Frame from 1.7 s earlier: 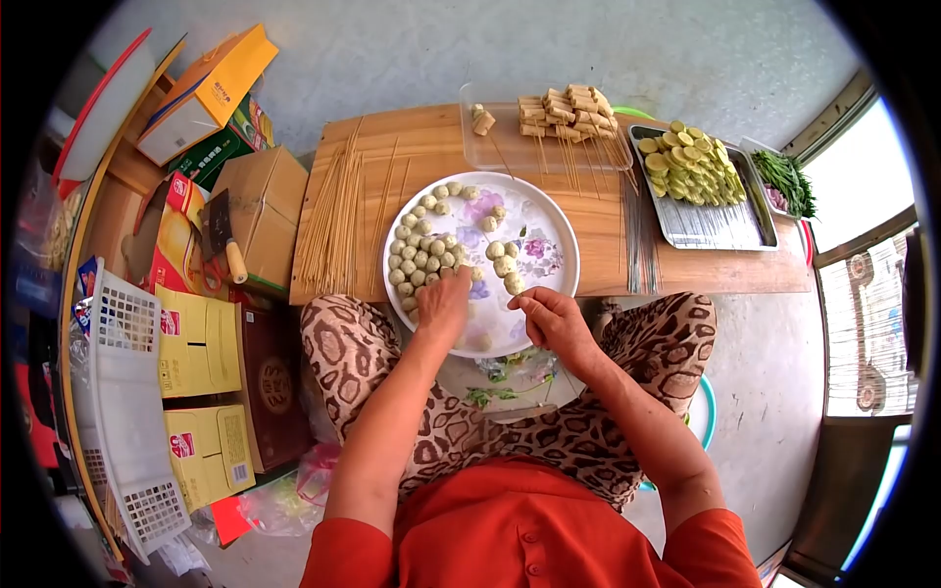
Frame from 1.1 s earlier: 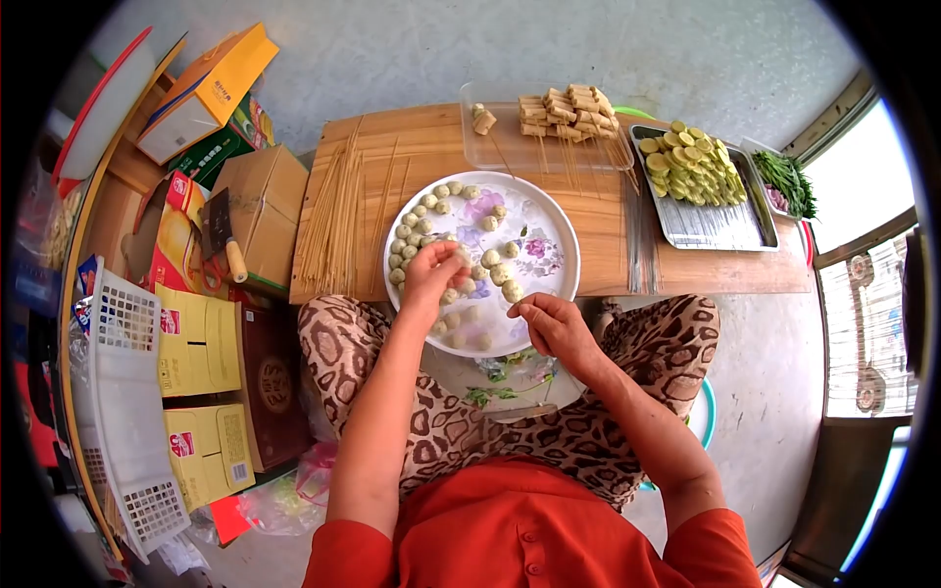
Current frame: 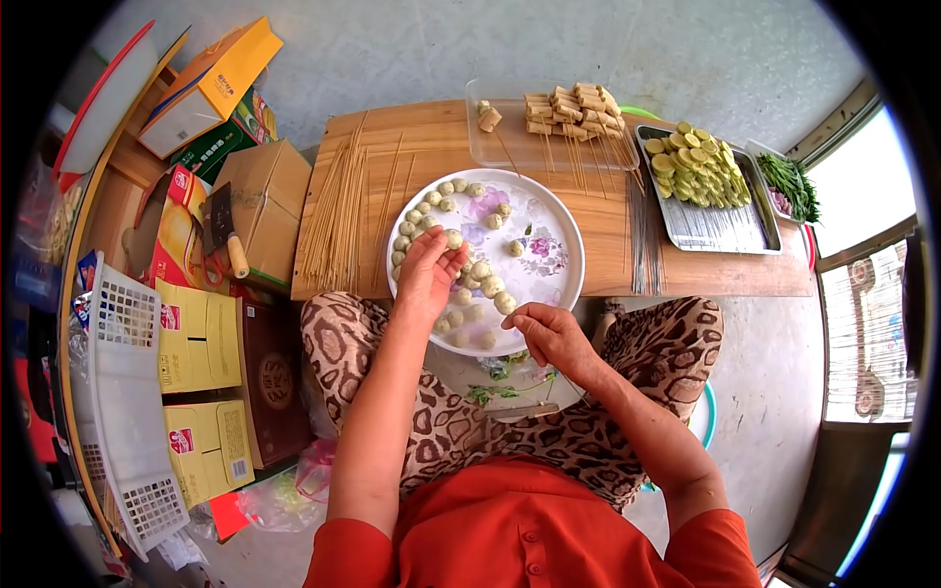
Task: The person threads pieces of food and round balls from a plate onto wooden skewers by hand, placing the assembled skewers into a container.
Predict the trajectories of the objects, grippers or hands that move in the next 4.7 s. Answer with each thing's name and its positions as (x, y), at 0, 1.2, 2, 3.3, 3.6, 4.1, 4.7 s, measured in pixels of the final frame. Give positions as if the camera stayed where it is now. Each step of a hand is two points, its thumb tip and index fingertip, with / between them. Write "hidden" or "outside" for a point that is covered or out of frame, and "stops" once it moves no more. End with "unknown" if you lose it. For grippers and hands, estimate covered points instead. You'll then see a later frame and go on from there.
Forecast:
thin skewer with pale balls: hidden (468, 274) (493, 152) (514, 129) (508, 127) stops
pale green food ball: (453, 238) (431, 231) (466, 111) (505, 105) (502, 103) hidden hidden
left hand: (442, 236)/(443, 230) (423, 233)/(422, 222) (404, 200)/(410, 190) (398, 196)/(411, 189) (404, 198)/(417, 191) (421, 204)/(433, 199) (437, 206)/(449, 203)

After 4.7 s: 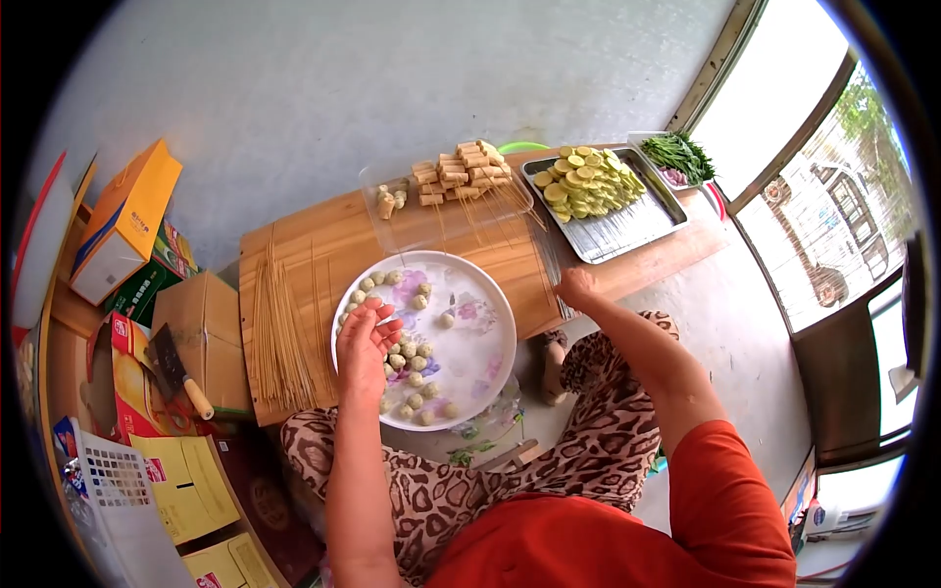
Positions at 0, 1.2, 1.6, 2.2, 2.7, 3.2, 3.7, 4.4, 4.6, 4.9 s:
thin metal skewer: hidden (461, 408) (455, 385) (481, 337) (470, 353) (459, 356) (459, 357) (464, 345) (473, 337) (477, 336)
pale green food ball: (445, 319) (445, 319) (445, 319) (447, 317) (417, 307) (406, 307) (410, 307) (438, 313) (462, 325) (470, 325)
left hand: (368, 311)/(377, 304) (406, 324)/(408, 317) (432, 334)/(440, 332) (453, 346)/(458, 323) (412, 311)/(415, 303) (399, 312)/(407, 306) (402, 312)/(410, 306) (432, 318)/(438, 310) (451, 323)/(460, 318) (428, 332)/(421, 326)
right hand: (560, 283)/(565, 286) (493, 442)/(494, 454) (472, 405)/(465, 411) (500, 360)/(494, 367) (500, 377)/(487, 386) (492, 382)/(480, 391) (491, 382)/(478, 390) (487, 369)/(474, 376) (488, 357)/(475, 364) (492, 354)/(480, 362)

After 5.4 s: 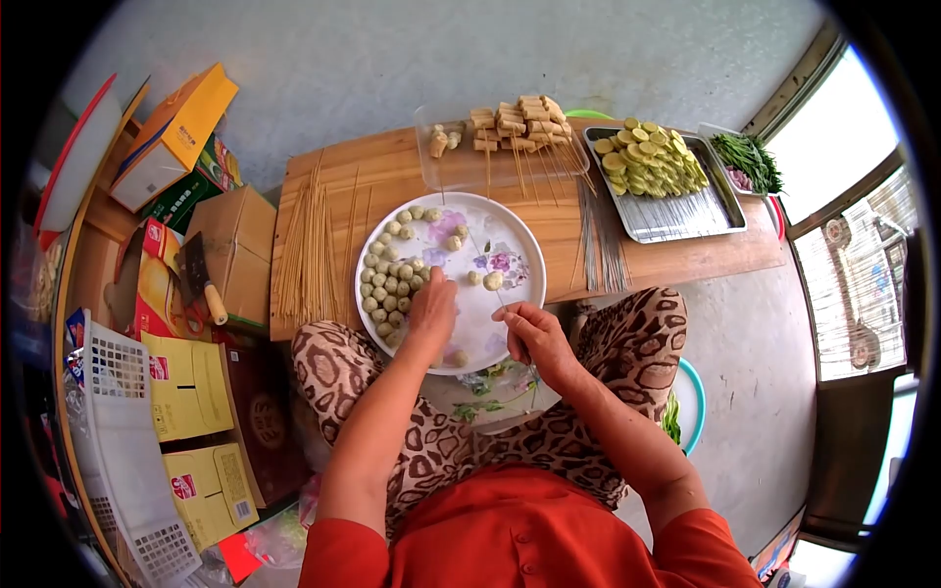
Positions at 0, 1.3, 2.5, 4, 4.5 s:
thin metal skewer: (497, 293) (471, 306) (487, 290) (472, 305) (475, 303)
pale green food ball: (493, 281) (469, 301) (482, 280) (470, 302) (472, 298)
pale green food ball: (437, 276) (430, 248) (473, 266) (459, 288) (461, 283)
left hand: (446, 305)/(448, 295) (419, 247)/(425, 245) (457, 260)/(465, 255) (419, 245)/(430, 245) (431, 248)/(444, 250)
right hand: (510, 315)/(497, 321) (495, 334)/(481, 341) (502, 312)/(488, 319) (494, 333)/(482, 341) (496, 329)/(484, 337)

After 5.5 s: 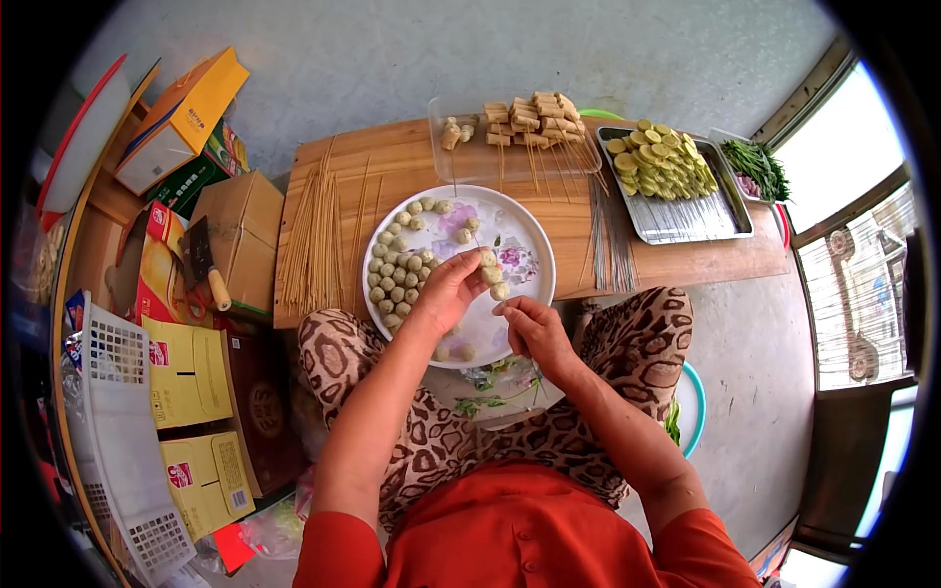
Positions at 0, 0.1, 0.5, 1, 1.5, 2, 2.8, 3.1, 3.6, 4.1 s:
thin metal skewer: (498, 290) (504, 286) (517, 284) (487, 293) (481, 296) (483, 295) (487, 288) (479, 286) stops
pale green food ball: (498, 291) (504, 286) (517, 284) (498, 308) (491, 311) (491, 308) (494, 299) (487, 296) stops
pale green food ball: (491, 273) (497, 271) (511, 270) (487, 293) (481, 296) (483, 294) (485, 284) (475, 280) (471, 277) (473, 269)
pale green food ball: (485, 257) (491, 255) (506, 255) (478, 278) (472, 281) (474, 279) (475, 267) (464, 265) (460, 259) (461, 255)
pale green food ball: (483, 270) (483, 270) (483, 269) (444, 240) (446, 241) (451, 244) (463, 246) (452, 246) stops
left hand: (471, 252)/(482, 248) (474, 252)/(483, 249) (481, 287)/(492, 271) (430, 236)/(438, 232) (432, 237)/(439, 234) (439, 240)/(449, 240) (450, 243)/(459, 238) (443, 240)/(449, 231) (458, 253)/(452, 239) (476, 269)/(473, 252)
right hand: (509, 309)/(497, 315) (515, 304)/(502, 311) (527, 303)/(515, 308) (513, 324)/(502, 333) (504, 329)/(493, 337) (505, 328)/(494, 336) (505, 318)/(493, 324) stops

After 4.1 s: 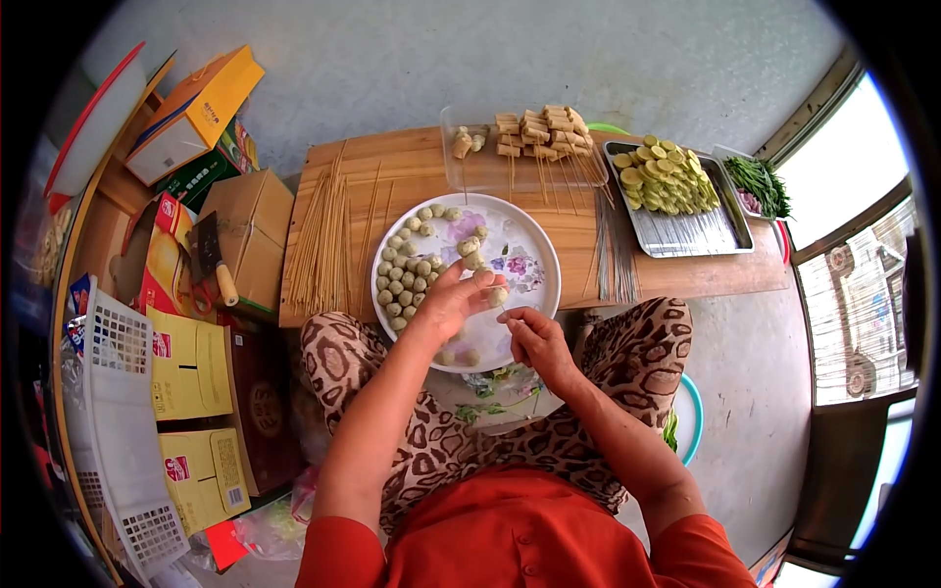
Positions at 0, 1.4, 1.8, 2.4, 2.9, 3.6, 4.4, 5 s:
thin metal skewer: (490, 285) (485, 157) stops
thin metal skewer: hidden hidden hidden hidden hidden (603, 258) (593, 258) (482, 351)
pale green food ball: (497, 295) (481, 145) (482, 137) (476, 145) stops
pale green food ball: (484, 275) (462, 133) hidden hidden hidden hidden hidden hidden
pale green food ball: (473, 260) (456, 127) hidden hidden hidden hidden hidden hidden
pale green food ball: (466, 247) (452, 122) hidden hidden hidden hidden hidden hidden
left hand: (487, 275)/(484, 259) (394, 239)/(402, 229) (394, 238)/(406, 230) (405, 239)/(417, 233) (406, 239)/(416, 232) (437, 246)/(447, 242) (458, 256)/(465, 253) (456, 266)/(465, 264)
right hand: (512, 321)/(501, 322) (493, 189)/(486, 192) (481, 162)/(478, 165) (462, 178)/(464, 167) (471, 190)/(479, 188) (596, 273)/(608, 272) (584, 279)/(584, 288) (497, 399)/(497, 401)

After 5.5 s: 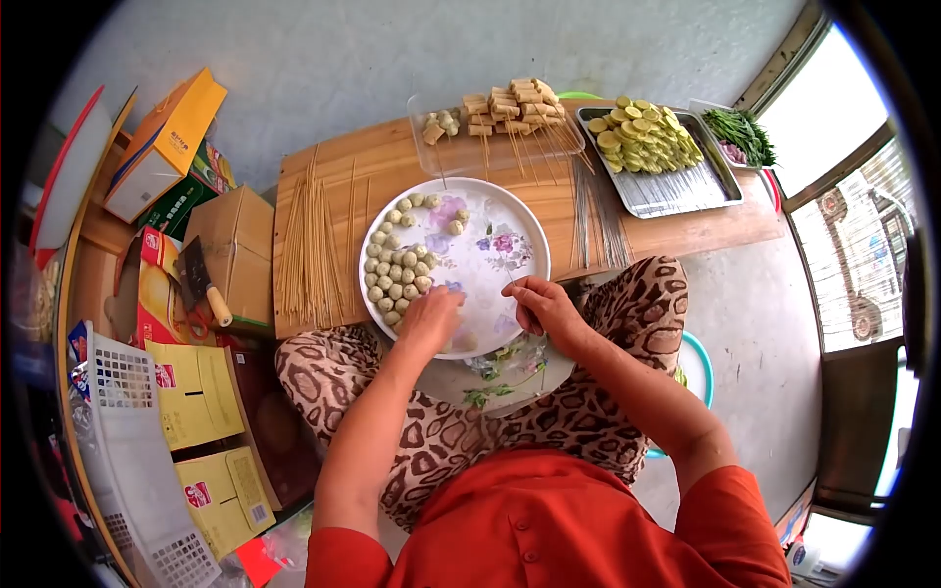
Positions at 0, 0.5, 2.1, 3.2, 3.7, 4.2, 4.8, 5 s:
thin metal skewer: (501, 276) (488, 272) (463, 298) (474, 276) (480, 275) (484, 278) (466, 296) (463, 301)
pale green food ball: (448, 298) (432, 259) (423, 250) (473, 275) (480, 272) (483, 276) (469, 300) (466, 304)
pale green food ball: hidden hidden hidden hidden hidden (456, 307) (423, 258) (421, 256)
left hand: (459, 319)/(459, 304) (429, 262)/(430, 245) (409, 247)/(419, 241) (458, 266)/(470, 262) (453, 313)/(457, 306) (472, 319)/(475, 307) (412, 251)/(417, 247) (408, 249)/(414, 246)
right hand: (516, 289)/(507, 297) (508, 302)/(494, 307) (488, 324)/(473, 330) (488, 299)/(476, 303) (494, 297)/(482, 303) (500, 301)/(488, 307) (489, 322)/(477, 329) (486, 327)/(475, 334)

